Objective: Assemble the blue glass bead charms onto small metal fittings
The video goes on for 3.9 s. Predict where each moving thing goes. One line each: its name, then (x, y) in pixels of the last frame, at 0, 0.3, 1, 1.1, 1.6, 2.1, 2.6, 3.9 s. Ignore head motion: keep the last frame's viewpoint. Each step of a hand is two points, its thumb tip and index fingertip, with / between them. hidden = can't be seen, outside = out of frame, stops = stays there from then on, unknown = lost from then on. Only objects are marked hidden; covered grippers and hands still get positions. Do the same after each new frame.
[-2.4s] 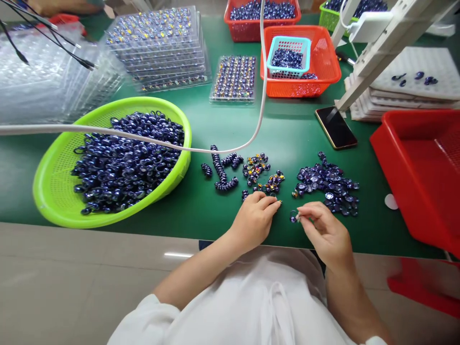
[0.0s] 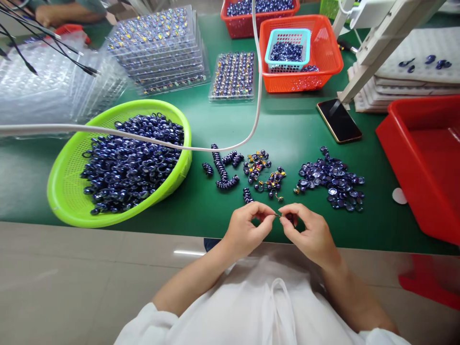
small blue ring: hidden hidden (251, 202) (253, 203) (263, 204) (275, 206) (278, 212) (269, 207)
left hand: (273, 217)/(273, 218) (276, 216)/(271, 217) (254, 204)/(252, 198) (252, 202)/(252, 201) (254, 201)/(253, 199) (276, 210)/(279, 200) (276, 219)/(283, 211) (274, 209)/(271, 207)
right hand: (283, 218)/(280, 213) (281, 220)/(278, 209) (281, 220)/(280, 222) (281, 220)/(280, 222) (284, 220)/(281, 223) (283, 223)/(280, 223) (282, 214)/(284, 220) (284, 212)/(281, 209)

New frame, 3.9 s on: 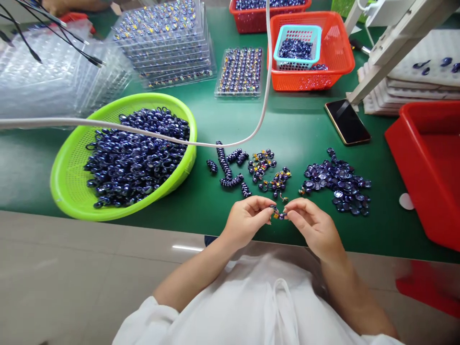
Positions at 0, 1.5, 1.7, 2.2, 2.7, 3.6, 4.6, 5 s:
blue bead charm with metal fitting: (280, 215) (282, 207) (283, 209) (283, 221) (278, 218) (280, 223) (283, 224) (284, 225)
small blue ring: (275, 208) (282, 205) (283, 207) (284, 220) (279, 215) (283, 217) stops
left hand: (280, 210)/(276, 208) (284, 212)/(284, 204) (285, 212)/(284, 206) (287, 228)/(285, 220) (283, 214)/(282, 212) (280, 219)/(283, 213) (282, 221)/(286, 216) (280, 222)/(285, 219)
right hand: (289, 213)/(286, 210) (286, 215)/(285, 213) (288, 213)/(287, 212) (284, 221)/(286, 218) (291, 229)/(279, 229) (290, 222)/(284, 219) (290, 219)/(286, 220) (289, 218)/(285, 221)

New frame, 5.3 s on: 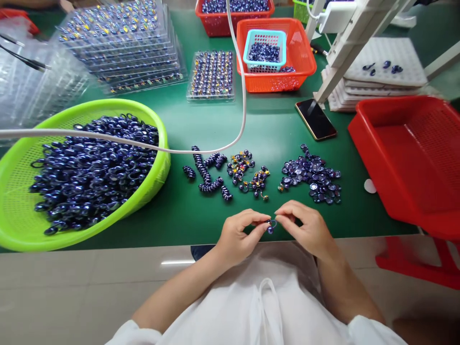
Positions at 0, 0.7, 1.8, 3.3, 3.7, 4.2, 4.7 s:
blue bead charm with metal fitting: (270, 229) (262, 219) (255, 212) (266, 228) (266, 226) (264, 219) (266, 225)
small blue ring: (272, 223) (266, 213) (260, 206) (267, 221) (267, 220) hidden hidden
round blue cap: hidden (300, 200) (269, 207) (263, 218) (263, 216) (266, 212) (271, 215)
left hand: (267, 224)/(271, 221) (263, 215)/(266, 211) (260, 209)/(259, 206) (262, 223)/(268, 219) (261, 221)/(267, 218) (262, 216)/(264, 214) (266, 217)/(264, 214)
right hand: (281, 216)/(277, 219) (303, 204)/(302, 207) (272, 213)/(273, 208) (264, 221)/(261, 214) (265, 219)/(261, 211) (270, 216)/(265, 211) (268, 219)/(265, 213)

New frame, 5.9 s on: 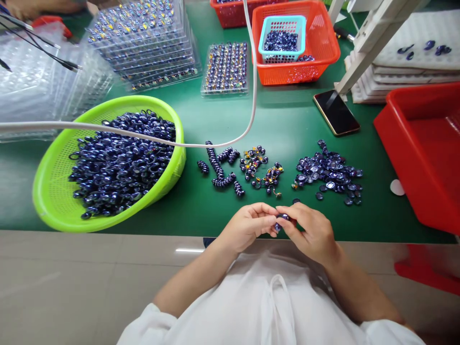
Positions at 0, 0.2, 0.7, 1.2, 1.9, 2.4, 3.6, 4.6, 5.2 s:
blue bead charm with metal fitting: (277, 227) (277, 230) (278, 223) (276, 225) (175, 184) hidden hidden hidden hidden
round blue cap: (284, 217) (283, 218) (278, 222) (276, 225) hidden hidden hidden hidden hidden
blue bead charm with metal fitting: hidden hidden hidden hidden hidden hidden (266, 201) (281, 210) (273, 215)
left hand: (280, 219)/(276, 215) (282, 222)/(278, 222) (291, 241)/(289, 213) (289, 239)/(287, 220) (186, 186)/(180, 171) (207, 191)/(203, 171) (272, 216)/(279, 207) (280, 214)/(280, 209) (276, 217)/(278, 215)
right hand: (282, 220)/(277, 212) (280, 221)/(276, 214) (277, 227)/(274, 224) (276, 230)/(270, 227) (275, 218)/(263, 196) (307, 198)/(304, 189) (277, 208)/(272, 206) unknown

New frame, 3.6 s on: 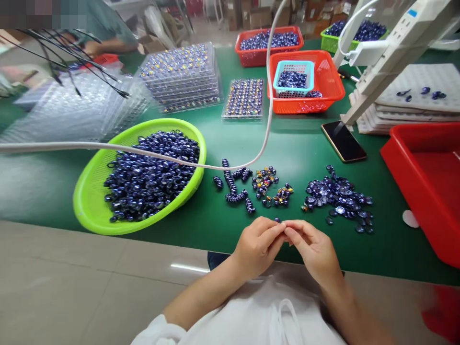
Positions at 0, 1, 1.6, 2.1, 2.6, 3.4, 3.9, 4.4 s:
blue bead charm with metal fitting: (277, 220) (292, 231) (284, 236) (285, 238) (285, 238) (290, 237) (287, 232) (286, 233)
left hand: (284, 236)/(291, 228) (292, 235)/(290, 230) (287, 238)/(289, 237) (251, 212)/(256, 205) (249, 207)/(254, 206) (284, 229)/(285, 220) (286, 237)/(295, 229) (286, 237)/(289, 230)

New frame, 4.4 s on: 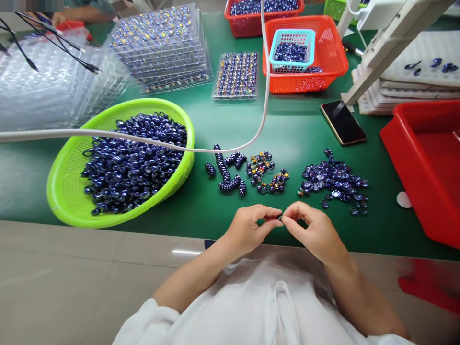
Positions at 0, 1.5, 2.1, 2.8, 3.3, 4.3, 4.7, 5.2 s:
blue bead charm with metal fitting: (280, 218) (282, 220) (273, 228) (279, 223) stops
right hand: (285, 217)/(285, 222) (287, 219)/(283, 219) (291, 225)/(281, 218) (285, 236)/(276, 232) (283, 234)/(286, 222) (293, 228)/(291, 225) (292, 224)/(289, 221) (291, 223)/(287, 221)

